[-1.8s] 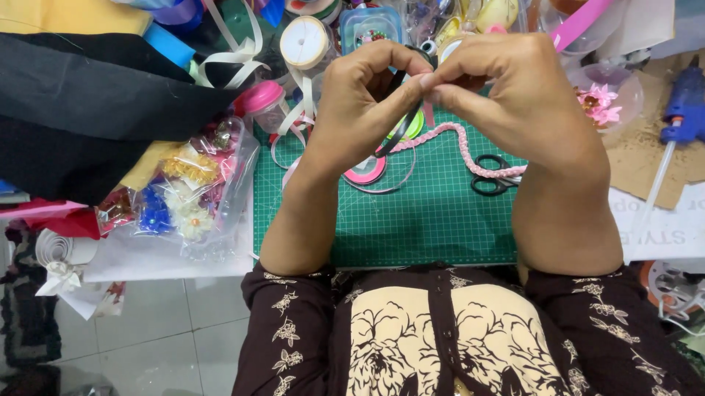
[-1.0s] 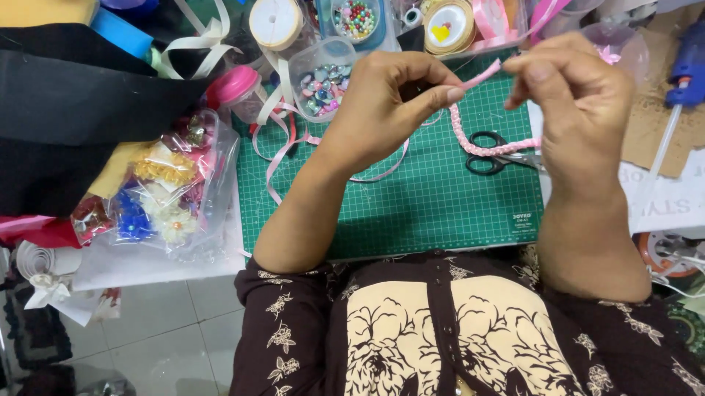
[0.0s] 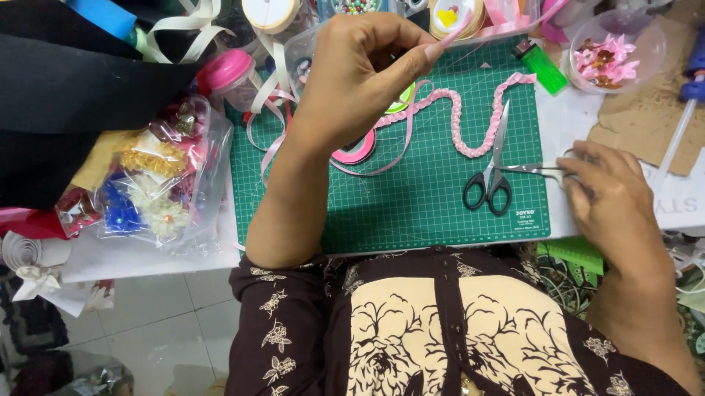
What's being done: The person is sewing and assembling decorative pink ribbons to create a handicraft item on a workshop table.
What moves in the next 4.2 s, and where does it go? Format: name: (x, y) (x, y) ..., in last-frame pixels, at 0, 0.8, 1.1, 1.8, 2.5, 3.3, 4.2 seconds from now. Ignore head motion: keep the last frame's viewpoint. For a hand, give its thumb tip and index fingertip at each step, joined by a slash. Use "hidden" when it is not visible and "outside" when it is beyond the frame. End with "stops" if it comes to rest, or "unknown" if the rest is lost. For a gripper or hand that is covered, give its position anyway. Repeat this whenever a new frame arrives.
thin pink satin ribbon: (446, 41) (439, 37) (435, 33) (428, 26) (456, 62) (455, 58) (452, 66)
thin black headband: hidden (366, 126) (366, 122) (373, 113) (393, 136) (392, 135) (417, 145)
black-handled scissors: (492, 171) (491, 168) (509, 179) (554, 177) (486, 156) (486, 159) (510, 169)
small white-handled scissors: (551, 171) (609, 179) stops
left hand: (441, 47)/(431, 69) (432, 42)/(424, 61) (430, 37)/(414, 63) (421, 34)/(415, 53) (457, 63)/(447, 81) (456, 65)/(445, 81) (447, 65)/(455, 68)
right hand: (571, 180)/(563, 159) (480, 201)/(486, 179) (495, 202)/(522, 192) (564, 204)/(584, 196) (483, 194)/(490, 195) (478, 187)/(492, 196) (460, 67)/(448, 34)

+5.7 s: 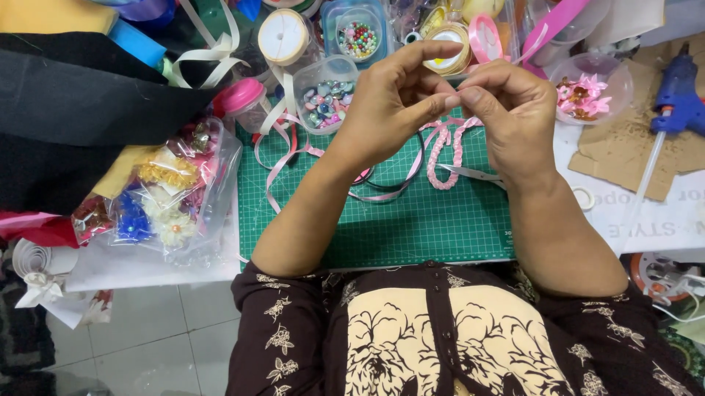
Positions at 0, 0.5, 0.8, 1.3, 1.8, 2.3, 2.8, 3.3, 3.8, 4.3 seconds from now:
thin pink satin ribbon: (458, 97) (463, 84) (464, 76) (449, 90) (447, 85) (453, 93) (445, 94) (444, 95) (442, 93) (437, 90)
left hand: (459, 99)/(459, 50) (456, 88)/(462, 104) (455, 82)/(458, 100) (444, 83)/(455, 51) (442, 83)/(455, 47) (441, 90)/(449, 53) (439, 83)/(443, 45) (445, 88)/(446, 40) (453, 102)/(449, 42) (447, 96)/(442, 35)
right hand: (464, 88)/(464, 89) (476, 75)/(479, 81) (448, 101)/(452, 104) (464, 90)/(468, 92) (461, 91)/(464, 90) (459, 88)/(466, 83) (450, 98)/(452, 91) (445, 95)/(452, 94) (443, 99)/(447, 102) (443, 100)/(447, 105)

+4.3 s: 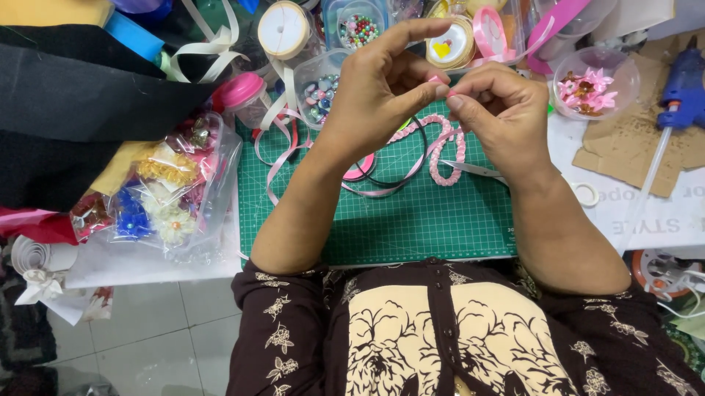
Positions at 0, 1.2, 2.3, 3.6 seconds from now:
left hand: (452, 89)/(448, 26) (448, 87)/(443, 21) (447, 81)/(437, 17) (444, 81)/(434, 8)

